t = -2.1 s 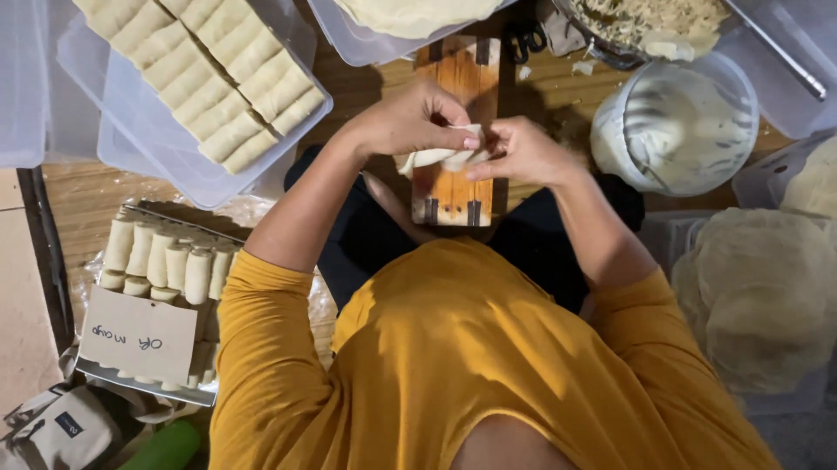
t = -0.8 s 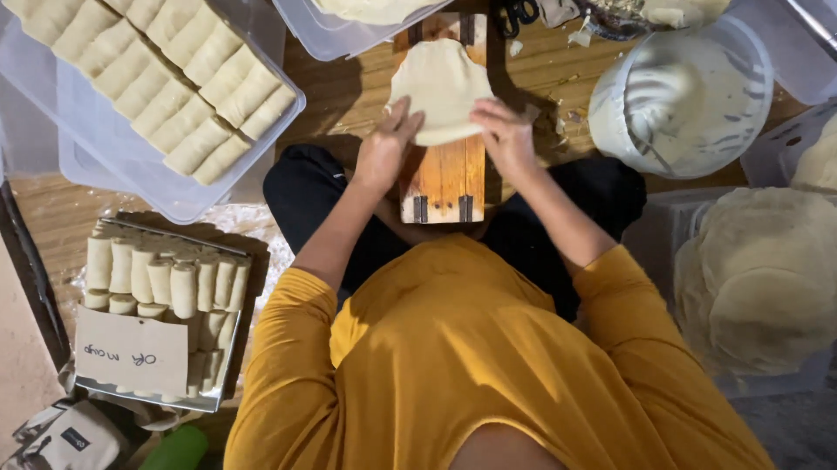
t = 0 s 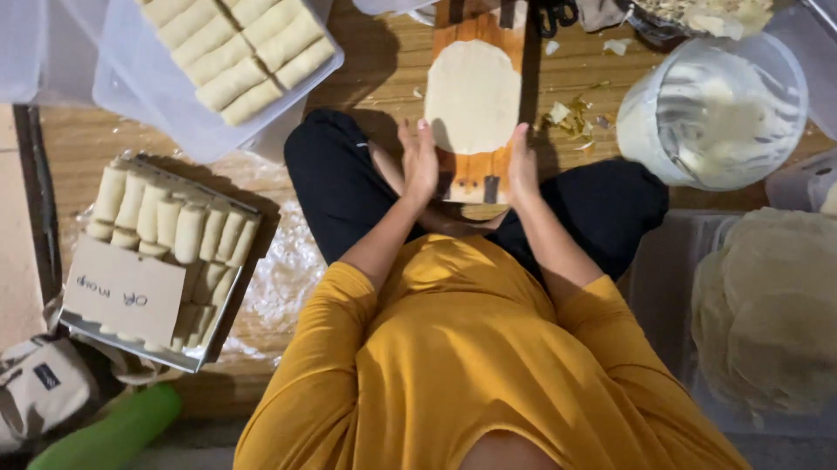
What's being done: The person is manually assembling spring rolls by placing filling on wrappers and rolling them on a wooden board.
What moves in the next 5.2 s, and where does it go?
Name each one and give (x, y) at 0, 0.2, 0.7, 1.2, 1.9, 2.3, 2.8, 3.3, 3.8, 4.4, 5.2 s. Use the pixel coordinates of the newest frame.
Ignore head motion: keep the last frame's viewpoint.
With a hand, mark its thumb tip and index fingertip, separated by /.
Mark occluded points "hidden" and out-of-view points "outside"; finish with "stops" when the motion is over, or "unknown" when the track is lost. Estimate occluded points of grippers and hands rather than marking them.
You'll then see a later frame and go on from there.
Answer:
round spring roll wrapper: (471, 97) (488, 76) (551, 79) (543, 90) (522, 67) (521, 66) (506, 70) stops
hinged wooden board: (475, 101) (489, 82) (564, 88) (564, 120) (530, 96) (537, 83) (523, 57) (530, 53) (513, 73) (504, 79) (504, 79)
portion of shredded filling: hidden hidden hidden hidden hidden hidden hidden hidden outside (485, 117) (495, 109)
left hand: (426, 118)/(405, 117) (443, 97)/(417, 102) (513, 110)/(475, 99) (499, 135)/(456, 121) (478, 105)/(440, 96) (479, 85)/(448, 79) (462, 82)/(436, 72) (470, 82)/(451, 73) (457, 102)/(440, 86) (476, 111)/(475, 96) (506, 90)/(506, 71)
right hand: (522, 116)/(507, 135) (550, 89)/(534, 115) (624, 101)/(597, 116) (633, 118)/(596, 124) (596, 101)/(569, 113) (592, 104)/(555, 119) outside outside outside (508, 107)/(505, 89) (526, 92)/(517, 93)

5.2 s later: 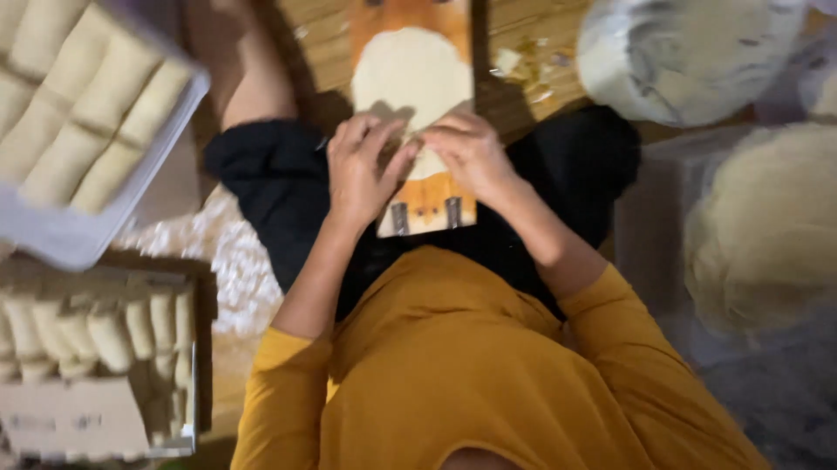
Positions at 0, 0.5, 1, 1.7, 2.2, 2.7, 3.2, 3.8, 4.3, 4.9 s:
small metal spoon: (649, 87) (650, 81) (656, 65) (669, 32) (472, 121) (434, 143) (481, 120) outside (651, 37) (431, 150)
left hand: (409, 145)/(403, 126) (411, 137)/(405, 124) (395, 139)/(393, 128) (389, 148)/(386, 130) (374, 156)/(374, 147) (370, 158)/(369, 149) (372, 151)/(376, 144) (378, 151)/(380, 137) (375, 164)/(376, 150) (405, 187)/(405, 185)
right hand: (433, 140)/(424, 142) (651, 92)/(668, 105) (686, 33)/(691, 26) (669, 73)/(660, 73) (511, 138)/(511, 138) (478, 168)/(473, 161) (513, 158)/(505, 154) outside (671, 85)/(665, 77) (474, 168)/(476, 167)

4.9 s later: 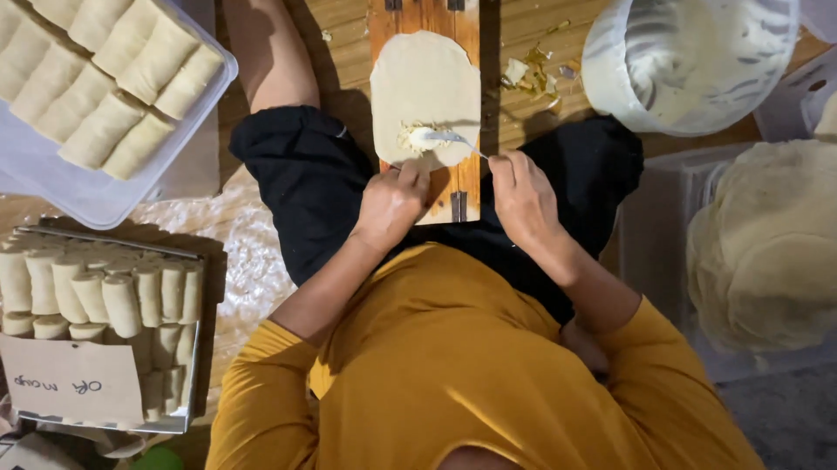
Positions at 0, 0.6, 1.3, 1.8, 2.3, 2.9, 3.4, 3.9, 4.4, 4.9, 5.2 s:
round spring roll wrapper: (425, 99) (423, 112) (426, 109) (430, 106) (431, 105) (431, 101) (426, 97) (413, 82) (413, 87) (423, 103) (425, 112)
hinged wooden board: (426, 104) (426, 104) (426, 104) (426, 104) (426, 104) (426, 104) (429, 115) (423, 117) stops
small metal spoon: (452, 138) (657, 86) (661, 100) stops
left hand: (422, 178)/(422, 177) (424, 188)/(423, 185) (434, 174)/(422, 172) (397, 155)/(396, 156) (394, 139)/(393, 142) (460, 157)/(459, 142) (456, 155)/(458, 150) (435, 127)/(428, 120) (424, 117)/(416, 125) stops
right hand: (490, 163)/(491, 163) (677, 109)/(676, 105) (445, 165)/(451, 162) (458, 140)/(463, 144) (456, 141)/(468, 134) (485, 122)/(485, 117) (466, 197)/(479, 169) (427, 206)/(470, 171) (440, 207)/(467, 174) (469, 138)/(473, 137) (452, 75)/(459, 80)

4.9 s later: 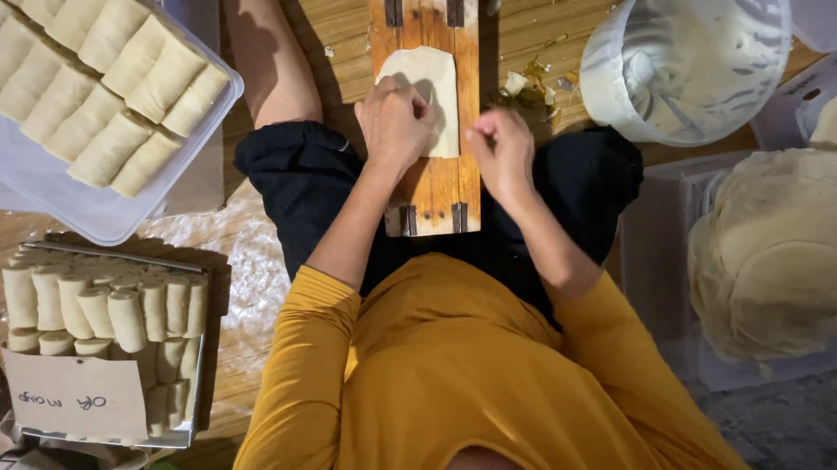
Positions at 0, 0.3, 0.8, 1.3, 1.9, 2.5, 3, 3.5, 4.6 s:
round spring roll wrapper: (426, 99) (426, 108) (411, 100) (407, 99) (407, 112) (419, 108) (421, 106) (411, 111) (419, 107)
left hand: (423, 114)/(421, 120) (424, 115)/(420, 115) (387, 158)/(368, 148) (382, 151)/(382, 153) (418, 164)/(409, 153) (429, 162)/(413, 144) (405, 145)/(402, 122) (410, 162)/(405, 150) (421, 169)/(413, 148)
right hand: (474, 133)/(478, 132) (457, 71)/(464, 76) (413, 141)/(413, 135) (400, 148)/(396, 148) (412, 95)/(412, 66) (438, 67)/(435, 61) (452, 155)/(451, 152) (408, 91)/(408, 84) (442, 124)/(445, 120)

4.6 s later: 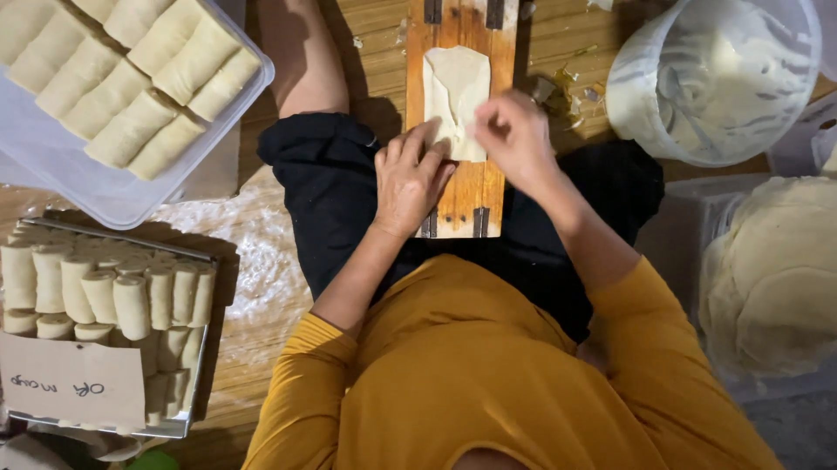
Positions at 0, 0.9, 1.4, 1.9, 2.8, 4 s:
round spring roll wrapper: (455, 102) (460, 94) (462, 88) (463, 90) (467, 54) (449, 91)
left hand: (451, 165)/(446, 143) (437, 131)/(441, 129) (444, 127)/(452, 109) (444, 94)/(437, 90) (439, 30)/(433, 23) (456, 122)/(434, 58)
right hand: (475, 122)/(480, 117) (489, 128)/(490, 131) (484, 123)/(475, 113) (490, 102)/(486, 93) (490, 39)/(484, 29) (448, 139)/(461, 73)

